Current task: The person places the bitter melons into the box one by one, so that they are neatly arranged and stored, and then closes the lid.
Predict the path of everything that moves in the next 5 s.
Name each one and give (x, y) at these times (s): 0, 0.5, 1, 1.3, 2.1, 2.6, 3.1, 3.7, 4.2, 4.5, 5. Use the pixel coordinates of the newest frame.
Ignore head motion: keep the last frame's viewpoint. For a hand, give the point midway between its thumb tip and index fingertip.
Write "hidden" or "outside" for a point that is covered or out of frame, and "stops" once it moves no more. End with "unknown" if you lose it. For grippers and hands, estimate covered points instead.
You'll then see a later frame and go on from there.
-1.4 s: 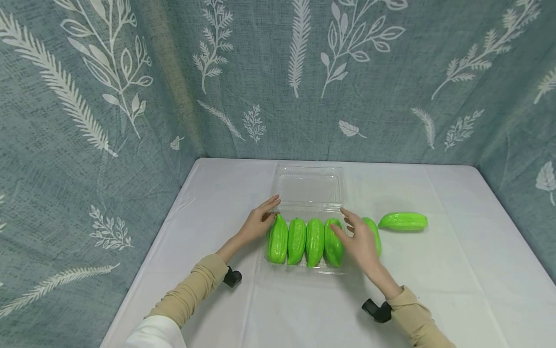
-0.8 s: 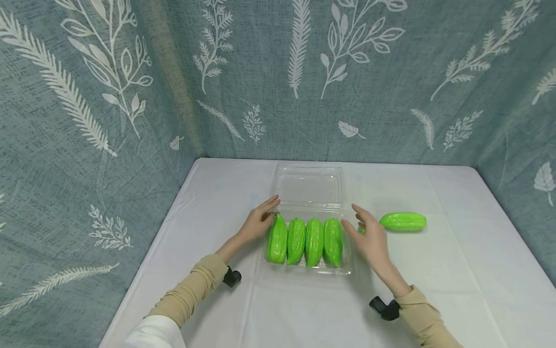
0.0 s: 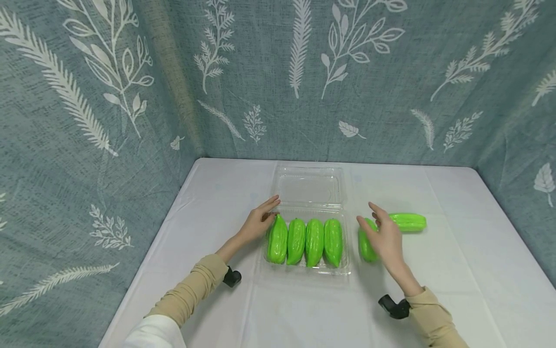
green bitter melon: (368, 240) (368, 240) (368, 240) (368, 240) (371, 240) (372, 241) (372, 239) (377, 228) (381, 221) (380, 220) (374, 217)
right hand: (350, 209) (363, 207) (364, 209) (361, 216) (357, 226) (358, 227) (359, 225) (364, 214) (369, 209) (367, 207) (362, 204)

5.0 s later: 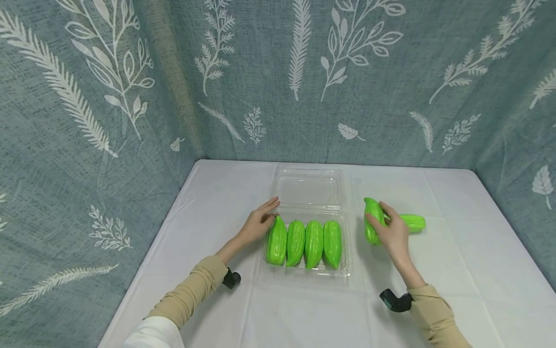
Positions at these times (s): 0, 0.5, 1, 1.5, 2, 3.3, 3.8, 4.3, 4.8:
green bitter melon: (374, 220) (365, 220) (354, 220) (341, 221) (330, 224) (304, 228) (297, 232) (294, 233) (291, 233)
right hand: (361, 207) (352, 206) (341, 206) (328, 207) (316, 209) (291, 213) (283, 216) stops

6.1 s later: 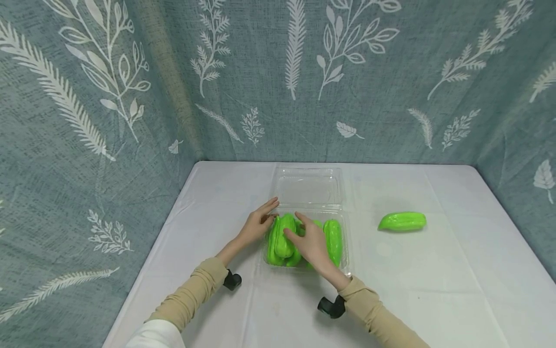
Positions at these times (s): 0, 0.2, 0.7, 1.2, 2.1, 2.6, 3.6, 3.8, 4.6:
right hand: (279, 219) (279, 217) (287, 215) (295, 212) (324, 205) (337, 200) (377, 200) (387, 201) (405, 211)

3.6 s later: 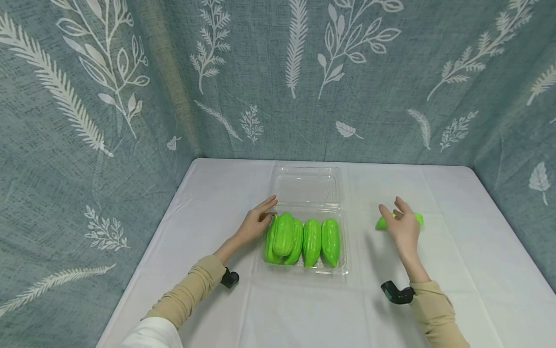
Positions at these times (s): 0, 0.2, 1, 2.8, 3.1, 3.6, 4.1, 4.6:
green bitter melon: (400, 221) (400, 221) (400, 221) hidden (400, 220) (403, 217) (406, 211) (398, 207)
right hand: (376, 200) (385, 200) (403, 211) unknown

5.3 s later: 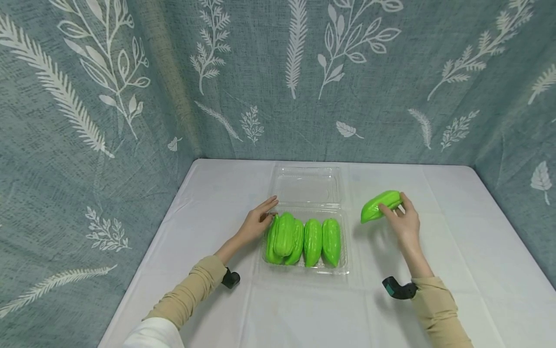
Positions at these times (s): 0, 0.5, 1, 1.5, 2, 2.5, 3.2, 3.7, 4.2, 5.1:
green bitter melon: (381, 205) (370, 205) (358, 209) (346, 216) (337, 220) (330, 225) (323, 232) (322, 236) stops
right hand: (380, 197) (368, 197) (355, 200) (342, 204) (333, 206) (324, 211) (315, 218) stops

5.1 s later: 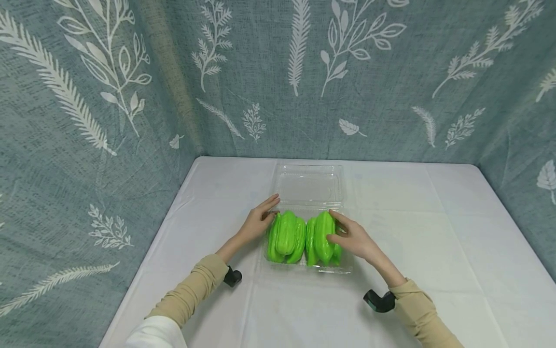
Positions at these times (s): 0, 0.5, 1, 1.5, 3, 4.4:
green bitter melon: (287, 233) (287, 233) (287, 233) (287, 233) (287, 233) (300, 215)
green bitter melon: (325, 236) (325, 236) (325, 236) (325, 236) (325, 236) (337, 218)
clear plastic box with hinged lid: (308, 219) (308, 219) (308, 219) (308, 219) (308, 213) (319, 219)
left hand: (266, 205) (266, 205) (266, 205) (267, 202) (260, 185) (275, 196)

